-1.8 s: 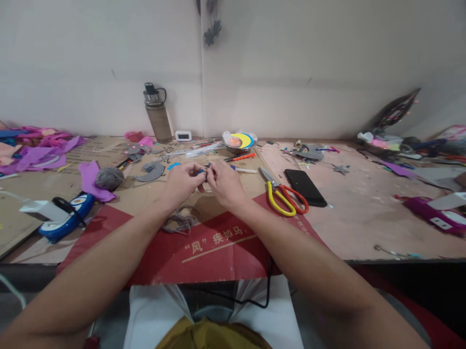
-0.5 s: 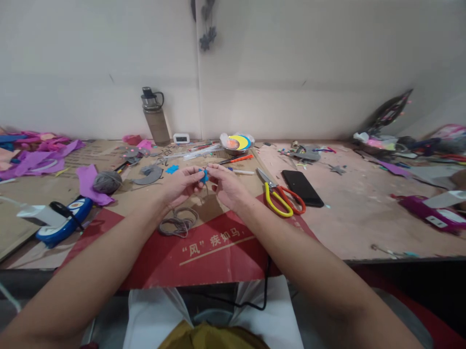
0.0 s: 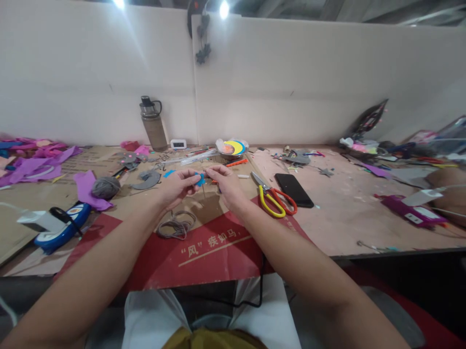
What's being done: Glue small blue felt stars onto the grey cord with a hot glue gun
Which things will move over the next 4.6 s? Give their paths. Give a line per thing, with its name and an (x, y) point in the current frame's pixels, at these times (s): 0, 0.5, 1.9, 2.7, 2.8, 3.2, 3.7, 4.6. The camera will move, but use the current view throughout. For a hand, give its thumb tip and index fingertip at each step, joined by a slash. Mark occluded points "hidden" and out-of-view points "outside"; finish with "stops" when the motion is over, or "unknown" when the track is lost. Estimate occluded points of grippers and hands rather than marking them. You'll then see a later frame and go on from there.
small blue felt star: (201, 179) (198, 178) (197, 177) (199, 179) (195, 176) (176, 160) (181, 162) (189, 181)
scissors with red and yellow handles: (271, 197) (271, 197) (241, 207) (240, 207) (243, 205) (222, 225) stops
left hand: (204, 177)/(200, 179) (201, 175)/(194, 176) (198, 176)/(196, 175) (199, 177)/(197, 177) (195, 174)/(193, 173) (176, 158)/(172, 160) (181, 161)/(176, 163) (193, 180)/(190, 181)
right hand: (208, 169)/(208, 172) (241, 183)/(237, 181) (224, 204)/(227, 209) (224, 201)/(226, 209) (227, 202)/(227, 209) (232, 229)/(224, 221) (220, 171)/(218, 175) (221, 181)/(221, 181)

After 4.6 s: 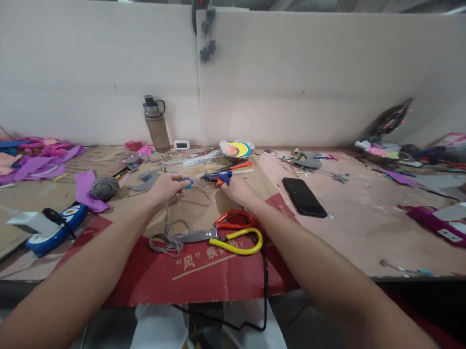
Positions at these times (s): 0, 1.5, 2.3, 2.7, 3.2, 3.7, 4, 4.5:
small blue felt star: (189, 183) (186, 177) (186, 177) (186, 177) (186, 176) (182, 173) (180, 174) (185, 175)
blue hot glue gun: (222, 177) (214, 170) (213, 170) (213, 170) (214, 169) (225, 177) (228, 179) (228, 179)
left hand: (193, 183)/(190, 184) (187, 177)/(183, 177) (187, 178)/(183, 176) (186, 177)/(183, 176) (187, 177)/(183, 176) (184, 175)/(177, 174) (180, 175)/(175, 175) (187, 175)/(180, 173)
right hand: (223, 185)/(223, 184) (214, 179)/(215, 182) (214, 178)/(216, 182) (214, 178)/(216, 182) (215, 177)/(218, 181) (228, 177)/(234, 177) (198, 185)/(196, 186) (207, 180)/(204, 182)

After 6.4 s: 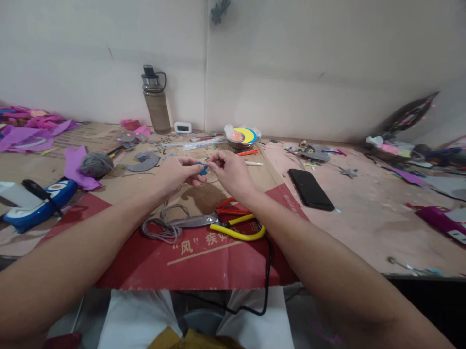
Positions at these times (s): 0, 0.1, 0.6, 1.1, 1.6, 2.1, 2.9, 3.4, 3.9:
small blue felt star: (203, 170) (203, 171) (202, 170) (203, 172) (201, 169) (201, 170) (200, 171) (202, 175) (194, 174)
left hand: (207, 167)/(206, 168) (207, 167)/(205, 169) (206, 167)/(203, 169) (208, 168)/(205, 170) (204, 167)/(203, 169) (204, 164)/(203, 171) (204, 169)/(202, 172) (206, 170)/(205, 172) (198, 169)/(195, 172)

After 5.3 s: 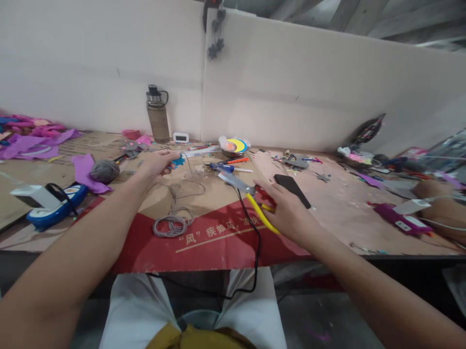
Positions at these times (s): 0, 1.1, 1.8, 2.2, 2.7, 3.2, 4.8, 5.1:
small blue felt star: (178, 161) (196, 168) (198, 172) (197, 169) (163, 137) (164, 135) (181, 149) (181, 150)
scissors with red and yellow handles: (253, 197) (263, 194) stops
blue hot glue gun: (222, 169) (222, 169) (222, 169) (222, 169) (222, 169) (222, 168) (208, 147) (206, 148)
left hand: (182, 157)/(178, 158) (197, 164)/(195, 166) (198, 170)/(197, 171) (197, 165)/(197, 166) (157, 138)/(156, 139) (159, 134)/(157, 133) (179, 148)/(175, 151) (182, 149)/(176, 152)
right hand: (263, 205)/(254, 181) (204, 164)/(199, 150) (204, 167)/(206, 177) (200, 168)/(198, 181) (176, 208)/(178, 207) (223, 175)/(230, 171) (208, 161)/(206, 154) (206, 164)/(204, 154)

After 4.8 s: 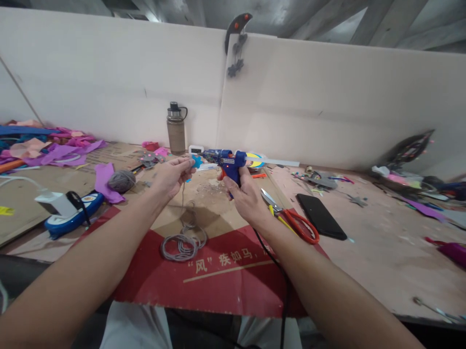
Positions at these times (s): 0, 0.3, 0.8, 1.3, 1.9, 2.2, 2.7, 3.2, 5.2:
blue hot glue gun: (229, 163) (227, 164) (227, 164) (227, 164) (227, 164) (227, 164) (228, 164) (227, 164) (233, 184)
left hand: (196, 160)/(191, 163) (199, 161)/(192, 164) (198, 162)/(194, 163) (199, 162)/(195, 164) (199, 163)/(194, 164) (199, 163)/(195, 165) (199, 163)/(194, 163) (198, 162)/(194, 163) (200, 171)/(202, 172)
right hand: (226, 176)/(223, 168) (224, 179)/(221, 168) (224, 179)/(221, 162) (224, 179)/(224, 157) (224, 179)/(225, 156) (224, 179)/(224, 158) (225, 179)/(225, 155) (225, 179)/(224, 161) (235, 185)/(240, 191)

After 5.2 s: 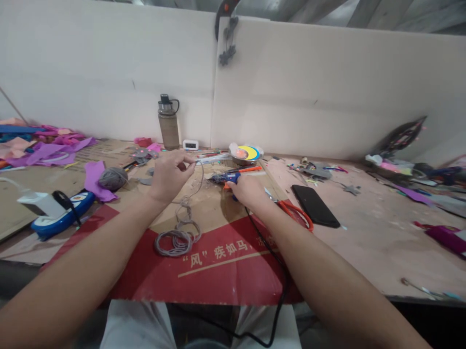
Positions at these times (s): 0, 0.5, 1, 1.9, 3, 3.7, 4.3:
left hand: (192, 166)/(194, 166) (205, 174)/(204, 174) (212, 173)/(211, 173) (211, 172)/(210, 172) stops
right hand: (229, 179)/(235, 185) (209, 173)/(213, 170) (215, 171)/(216, 175) (213, 171)/(211, 179) (212, 173)/(214, 182) stops

